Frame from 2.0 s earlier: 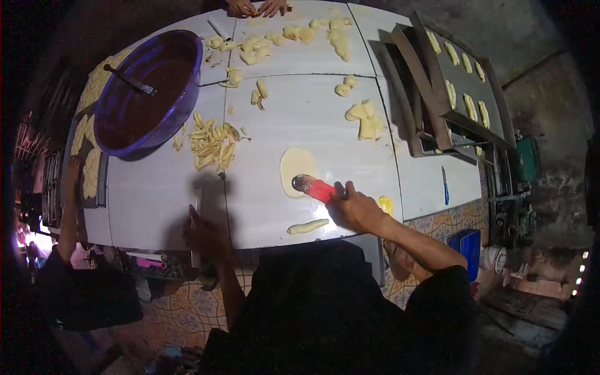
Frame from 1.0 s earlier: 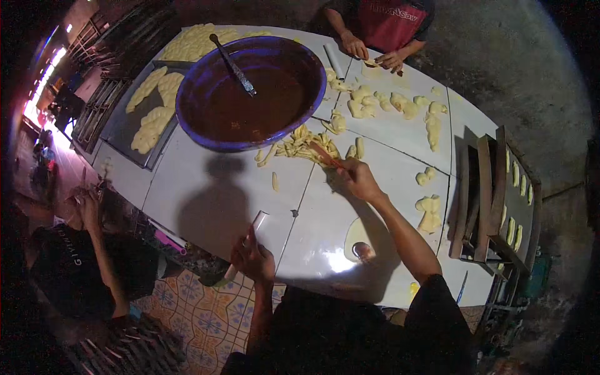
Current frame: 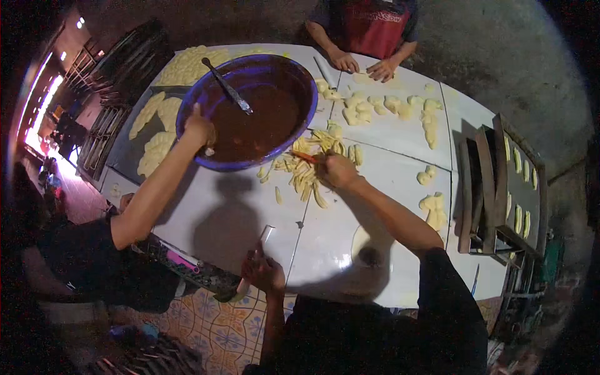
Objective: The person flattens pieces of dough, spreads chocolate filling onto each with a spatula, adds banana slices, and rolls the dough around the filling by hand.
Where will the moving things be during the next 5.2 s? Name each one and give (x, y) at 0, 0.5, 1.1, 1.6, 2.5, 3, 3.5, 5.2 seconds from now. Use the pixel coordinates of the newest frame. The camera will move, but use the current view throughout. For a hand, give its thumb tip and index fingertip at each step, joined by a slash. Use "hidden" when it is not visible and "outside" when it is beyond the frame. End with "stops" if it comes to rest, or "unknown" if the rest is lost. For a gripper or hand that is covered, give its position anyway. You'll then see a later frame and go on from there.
red spatula: (307, 157) (331, 191) (452, 243) (443, 256) stops
flat oval of dough: (367, 248) (367, 248) (367, 248) (367, 248) (364, 241) (364, 243) (361, 239) (349, 284)
banana slice: hidden hidden hidden (312, 204) (359, 249) (359, 250) hidden hidden
left hand: (265, 260)/(255, 241) (261, 254)/(255, 238) (257, 249)/(249, 233) (259, 246)/(249, 228) (355, 246)/(356, 241) (351, 254)/(355, 249) (346, 241)/(351, 240) (336, 292)/(339, 278)
right hand: (320, 170)/(318, 163) (332, 201)/(330, 194) (444, 250)/(449, 239) (326, 216)/(326, 206) (365, 254)/(365, 244) (367, 258)/(369, 253) (374, 246)/(371, 240) (370, 291)/(365, 275)

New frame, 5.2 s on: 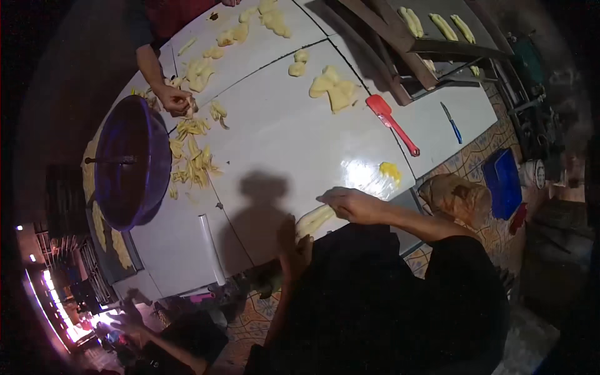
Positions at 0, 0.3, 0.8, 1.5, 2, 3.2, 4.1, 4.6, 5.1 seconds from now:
flat oval of dough: (312, 217) (304, 228) (420, 14) (419, 21) stops
rolled dough log: (317, 223) (310, 234) (417, 17) (412, 22) stops
large dough lump: (334, 88) (334, 88) (334, 88) (334, 88) (334, 88) (331, 93) (275, 190) (328, 172) (320, 161)
pale dough piece: hidden hidden hidden hidden hidden hidden hidden (187, 174) (267, 144)
small oblong dough piece: hidden hidden hidden hidden hidden hidden (361, 49) (349, 82) (349, 82)
left hand: (305, 234)/(296, 219) (294, 226)/(288, 217) (116, 195)/(118, 193) (265, 131)/(261, 121) (264, 230)/(255, 215) (257, 230)/(250, 222) (278, 175)/(273, 163) (192, 171)/(172, 159) (315, 173)/(320, 170)
right hand: (336, 211)/(317, 200) (308, 228)/(292, 221) (437, 13)/(430, 7) (453, 122)/(458, 102) (370, 208)/(370, 188) (321, 88)/(311, 79) (350, 66)/(353, 48) (315, 165)/(314, 159) (332, 127)/(329, 119)

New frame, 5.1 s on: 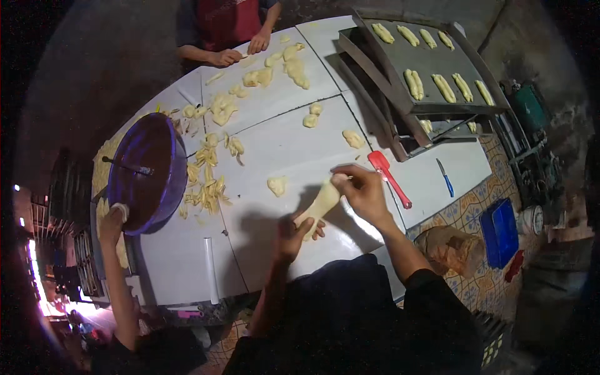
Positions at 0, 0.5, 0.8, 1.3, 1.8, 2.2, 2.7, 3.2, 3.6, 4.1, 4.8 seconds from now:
red spatula: (388, 177) (388, 177) (388, 177) (388, 177) (388, 177) (388, 177) (388, 177) (388, 177) (380, 162) (217, 166) (170, 189)
white rolling pin: (211, 270) (211, 270) (211, 270) (211, 270) (211, 270) (211, 265) (293, 243) (279, 209) (278, 203) (225, 272) (223, 274)
large dough lump: (320, 206) (260, 238) (279, 238) (297, 235) (286, 231) stops
pale dough piece: (277, 186) (275, 181) (303, 165) stops
small round dough piece: (339, 179) (328, 153) stops
left hand: (315, 216)/(320, 215) (261, 230)/(243, 215) (261, 222)/(270, 208) (286, 231)/(274, 212) (310, 250)/(288, 226) (218, 279)/(206, 274) (274, 255)/(276, 242) (256, 188)/(235, 175) (277, 208)/(286, 183) (239, 275)/(222, 259) (235, 271)/(229, 265)
right hand: (333, 178)/(332, 171) (277, 186)/(271, 169) (297, 176)/(296, 166) (305, 227)/(302, 220) (307, 241)/(294, 224) (315, 238)/(303, 219) (320, 237)/(312, 227) (295, 190)/(293, 179) (382, 168)/(386, 150) (239, 163)/(236, 158) (179, 180)/(178, 180)

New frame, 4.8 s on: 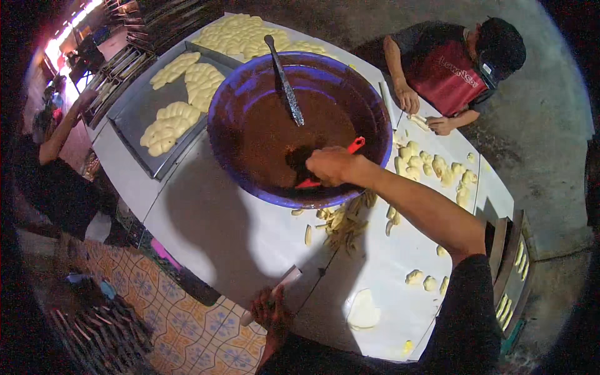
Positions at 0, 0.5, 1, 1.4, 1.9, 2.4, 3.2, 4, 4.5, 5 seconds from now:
red spatula: (317, 178) (364, 217) (371, 317) (382, 330) (441, 326) stops
white rolling pin: (274, 293) (270, 295) (263, 285) (262, 286) (268, 287) (271, 287) (276, 292) stops
large dough lump: (363, 309) (363, 309) (363, 309) (363, 309) (363, 309) (363, 309) (359, 307) (363, 306) (372, 285) (373, 285)
banana slice: hidden hidden hidden (336, 231) (344, 237) (352, 280) (344, 300) hidden hidden hidden
left hand: (280, 294)/(278, 284) (275, 290)/(273, 277) (265, 280)/(270, 263) (262, 278)/(266, 264) (270, 280)/(274, 264) (267, 284)/(267, 267) (345, 307)/(349, 305) (347, 312)/(357, 300) (362, 270)/(356, 247) (368, 257)/(372, 236)
right hand: (324, 174)/(322, 171) (373, 209)/(363, 204) (372, 324)/(370, 311) (381, 338)/(382, 325) (357, 258)/(360, 249) (360, 291)/(356, 281) (356, 311)/(358, 305) (362, 314)/(364, 307) (373, 276)/(387, 262) (382, 265)/(387, 250)

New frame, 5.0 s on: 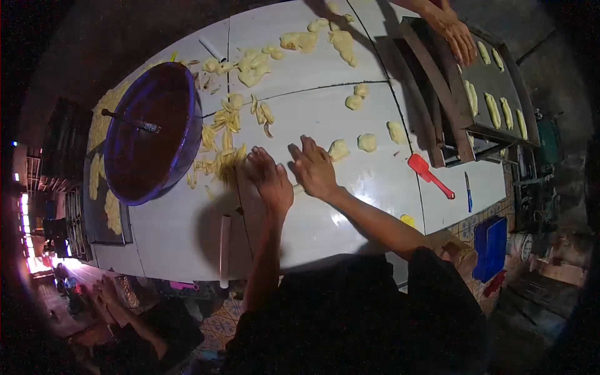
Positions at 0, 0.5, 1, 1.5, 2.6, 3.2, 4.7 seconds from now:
white rolling pin: (225, 251) (225, 251) (225, 251) (225, 251) (225, 251) (225, 251) (297, 179)
large dough lump: (298, 189) (316, 231) (327, 255) stops
pale dough piece: (338, 149) (338, 149) (338, 149) (338, 149) (320, 209) (313, 210) (320, 204)
left hand: (282, 169)/(265, 150) (304, 230)/(303, 212) (266, 247)/(257, 232) (263, 245)/(255, 233) (303, 207)/(293, 196) (275, 229)/(247, 216) (295, 183)/(305, 156)
right hand: (296, 166)/(295, 149) (333, 228)/(322, 217) (382, 247)/(382, 232) (307, 219)/(297, 196) (328, 205)/(327, 190) (333, 219)/(329, 202) (423, 172)/(426, 160)

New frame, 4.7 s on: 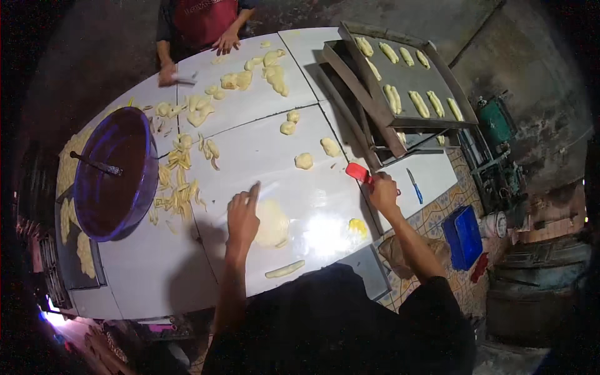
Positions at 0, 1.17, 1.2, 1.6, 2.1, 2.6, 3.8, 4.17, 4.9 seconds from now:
red spatula: (366, 176) (141, 194) (138, 195) (155, 190) (290, 226) (351, 191) (361, 185) stops
white rolling pin: (246, 202) (201, 281) (201, 280) (199, 281) (201, 281) (197, 288) (203, 283) stops
banana slice: hidden hidden hidden hidden (211, 194) (211, 194) (280, 222) hidden hidden
left hand: (247, 209)/(252, 182) (215, 276)/(206, 270) (216, 277)/(207, 271) (210, 278)/(198, 273) (205, 277)/(193, 266) (204, 277)/(191, 266) (246, 245)/(239, 235) (260, 227)/(259, 227) (265, 224)/(247, 207)
right hand: (367, 179)/(368, 167) (148, 181)/(149, 177) (148, 182)/(148, 179) (173, 176)/(171, 183) (300, 235)/(287, 227) (349, 189)/(341, 178) (285, 226)/(283, 218) (282, 218)/(277, 214) (273, 222)/(275, 199)

